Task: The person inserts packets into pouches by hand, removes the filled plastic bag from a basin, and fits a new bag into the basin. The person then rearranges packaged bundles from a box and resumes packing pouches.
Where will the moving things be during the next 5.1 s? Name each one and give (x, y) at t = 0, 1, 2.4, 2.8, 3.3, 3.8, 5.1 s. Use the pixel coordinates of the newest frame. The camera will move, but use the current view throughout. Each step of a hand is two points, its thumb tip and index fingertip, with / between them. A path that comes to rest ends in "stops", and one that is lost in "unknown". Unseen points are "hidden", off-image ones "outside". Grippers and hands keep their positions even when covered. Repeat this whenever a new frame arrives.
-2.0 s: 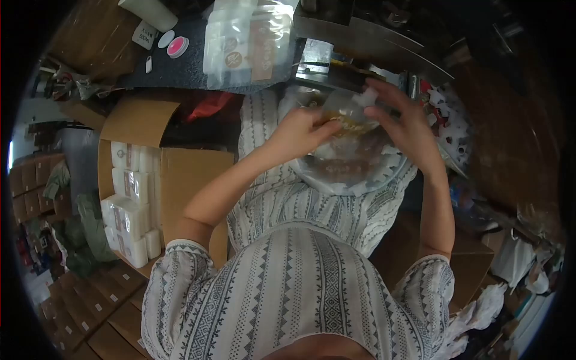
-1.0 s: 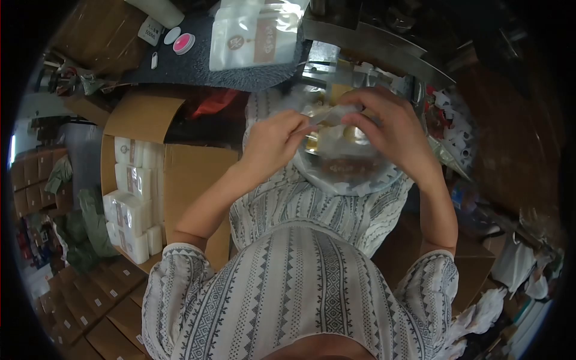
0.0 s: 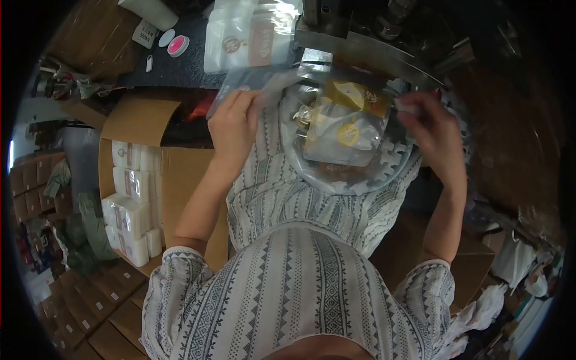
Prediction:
clear pouch with gold label: (252, 90) (350, 117) hidden hidden hidden hidden hidden
clear pouch with gold label: hidden (251, 56) (348, 122) hidden hidden hidden hidden
clear pouch with gold label: hidden hidden (249, 70) (300, 105) (350, 120) (348, 130) hidden
left hand: (256, 99)/(255, 93) (286, 91)/(274, 62) (268, 92)/(265, 72) (294, 125)/(297, 120) (346, 90)/(349, 99) (279, 36)/(266, 20) (252, 97)/(257, 89)
right hand: (406, 117)/(404, 104) (436, 107)/(437, 101) (434, 118)/(432, 107) (346, 111)/(356, 102) (339, 169)/(339, 152) (321, 148)/(325, 128) (447, 119)/(450, 110)

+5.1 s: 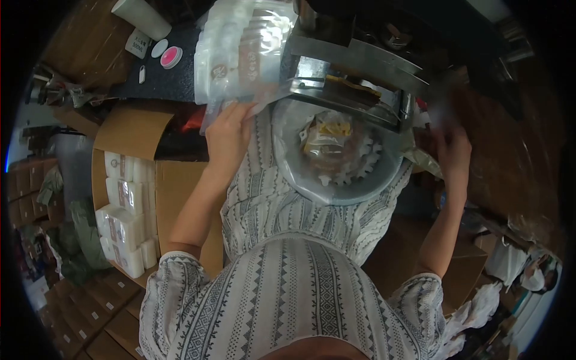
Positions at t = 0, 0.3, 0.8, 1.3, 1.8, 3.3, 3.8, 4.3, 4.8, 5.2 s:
clear pouch with gold label: (248, 101) (301, 123) (340, 137) (341, 134) hidden hidden hidden hidden hidden hidden
clear pouch with gold label: hidden hidden hidden (247, 99) (335, 144) hidden hidden hidden hidden hidden
clear pouch with gold label: hidden hidden hidden hidden hidden hidden (253, 106) (341, 141) (341, 136) hidden
clear pouch with gold label: hidden hidden hidden hidden hidden hidden hidden hidden (245, 83) (300, 128)
small white plastic spout: hidden hidden hidden (387, 118) (357, 92) hidden hidden hidden hidden hidden
left hand: (247, 113)/(251, 105) (293, 130)/(293, 124) (340, 97)/(343, 105) (247, 113)/(244, 101) (332, 127)/(332, 124) (338, 101)/(337, 109) (244, 121)/(247, 110) (344, 106)/(345, 115) (263, 106)/(258, 86) (288, 136)/(290, 131)
right hand: (437, 131)/(441, 122) (356, 136)/(359, 120) (425, 129)/(425, 116) (392, 132)/(392, 115) (392, 122)/(390, 103) (427, 127)/(428, 118) (357, 123)/(353, 107) (411, 124)/(413, 108) (430, 131)/(431, 127) (352, 138)/(345, 121)

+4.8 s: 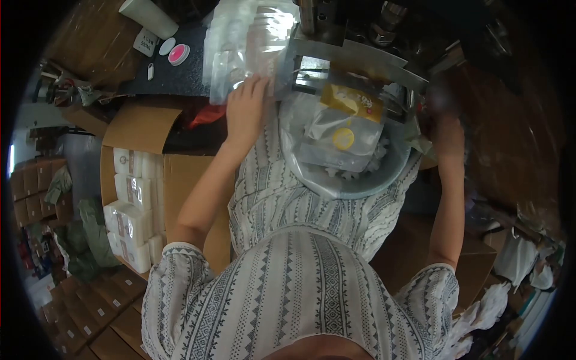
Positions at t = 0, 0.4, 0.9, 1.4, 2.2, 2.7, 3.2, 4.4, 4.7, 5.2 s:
clear pouch with gold label: (250, 74) (302, 109) (345, 129) (343, 127) hidden hidden hidden hidden hidden hidden
clear pouch with gold label: hidden hidden hidden (261, 95) (342, 132) (342, 132) hidden hidden hidden hidden
clear pouch with gold label: hidden hidden hidden hidden (246, 45) (280, 109) (347, 129) hidden hidden hidden
clear pouch with gold label: hidden hidden hidden hidden hidden hidden hidden (278, 104) (335, 126) (345, 127)
left hand: (269, 98)/(264, 79) (293, 124)/(295, 119) (341, 94)/(341, 104) (256, 110)/(257, 100) (317, 72)/(305, 68) (271, 115)/(271, 112) (347, 95)/(347, 104) (261, 117)/(268, 104) (321, 133)/(322, 129) (319, 89)/(311, 85)
right hand: (435, 121)/(437, 117) (356, 123)/(348, 106) (436, 120)/(442, 114) (390, 114)/(387, 101) (434, 116)/(436, 106) (348, 114)/(344, 99) (424, 110)/(427, 101) (367, 119)/(363, 101) (366, 115)/(361, 98) (422, 100)/(426, 89)

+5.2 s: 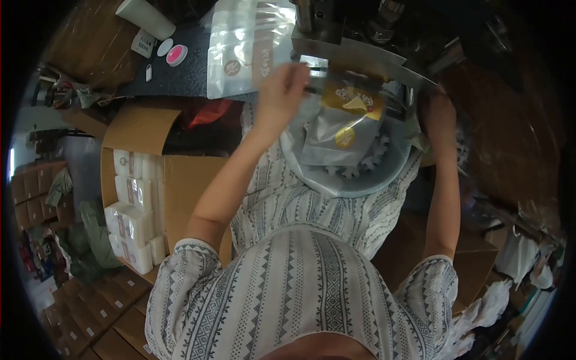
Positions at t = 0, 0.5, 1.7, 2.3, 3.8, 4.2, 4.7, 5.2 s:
clear pouch with gold label: (248, 65) (271, 103) (341, 127) hidden hidden hidden hidden hidden
clear pouch with gold label: hidden hidden (275, 105) (347, 127) hidden hidden hidden hidden
clear pouch with gold label: hidden hidden hidden hidden (293, 106) (342, 127) stops
clear pouch with gold label: hidden hidden hidden hidden hidden (251, 53) (250, 55) (259, 95)
small white plastic spout: hidden hidden hidden hidden (377, 110) (367, 101) hidden hidden
left hand: (318, 88)/(309, 84) (267, 107)/(265, 101) (269, 112)/(271, 106) (346, 95)/(346, 103) (286, 118)/(285, 112) (330, 132)/(327, 128) (288, 60)/(264, 40) (257, 108)/(259, 100)
right hand: (422, 98)/(426, 87) (371, 113)/(365, 96) (355, 113)/(356, 92) (425, 93)/(430, 76) (384, 122)/(381, 101) (377, 112)/(376, 92) (433, 121)/(439, 122) (376, 107)/(375, 96)

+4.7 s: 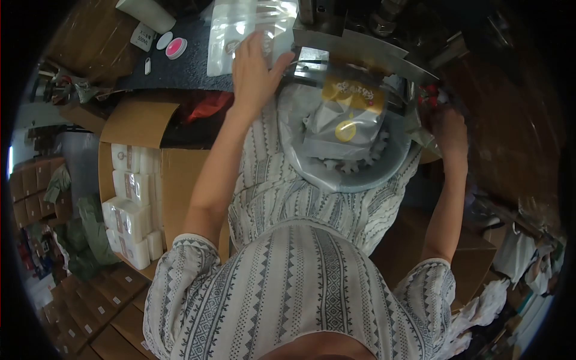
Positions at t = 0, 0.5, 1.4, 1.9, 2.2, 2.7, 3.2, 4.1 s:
clear pouch with gold label: (250, 47) (258, 85) (346, 117) (346, 117) hidden hidden hidden hidden
clear pouch with gold label: hidden hidden (249, 49) (264, 91) (335, 120) (345, 115) (345, 115) hidden
clear pouch with gold label: hidden hidden hidden hidden (249, 47) (249, 48) (286, 97) (344, 113)
clear pouch with gold label: hidden hidden hidden hidden hidden hidden (248, 44) (247, 69)
left hand: (288, 52)/(264, 32) (256, 99)/(258, 91) (321, 67)/(313, 68) (258, 98)/(259, 95) (320, 124)/(316, 123) (286, 59)/(274, 43) (284, 113)/(285, 108) (256, 90)/(254, 75)
right hand: (433, 116)/(440, 117) (377, 98)/(375, 88) (421, 84)/(423, 74) (379, 104)/(376, 83) (369, 103)/(363, 83) (430, 115)/(431, 102) (346, 109)/(356, 100) (434, 111)/(441, 102)

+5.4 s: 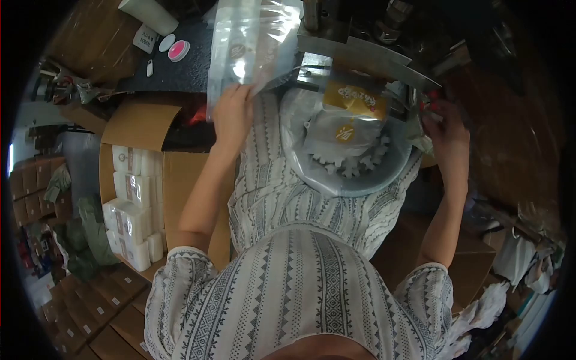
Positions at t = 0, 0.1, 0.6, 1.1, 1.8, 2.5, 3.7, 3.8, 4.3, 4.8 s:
clear pouch with gold label: (250, 83) (255, 91) (343, 132) (349, 117) hidden hidden hidden hidden hidden hidden
clear pouch with gold label: hidden hidden (253, 50) (253, 50) (340, 128) (348, 128) hidden hidden hidden hidden
clear pouch with gold label: hidden hidden hidden hidden hidden (252, 47) (340, 123) (346, 131) (346, 127) (350, 121)
small white plastic spout: (432, 113) (412, 111) (362, 82) hidden hidden hidden hidden hidden hidden hidden
small white plastic spout: hidden hidden hidden hidden (357, 114) (369, 76) hidden hidden hidden hidden
left hand: (259, 98)/(255, 82) (252, 104)/(251, 94) (346, 112)/(342, 117) (293, 78)/(275, 62) (336, 136)/(335, 131) (351, 101)/(350, 108) (332, 133)/(330, 129) (346, 130)/(343, 128) (352, 97)/(351, 104) (269, 18)/(259, 13)
right hand: (431, 117)/(436, 107) (408, 115)/(415, 100) (385, 105)/(388, 78) (434, 121)/(436, 118) (368, 121)/(358, 107) (406, 110)/(408, 97) (362, 112)/(366, 97) (371, 106)/(376, 94) (391, 108)/(396, 92) (457, 155)/(465, 162)

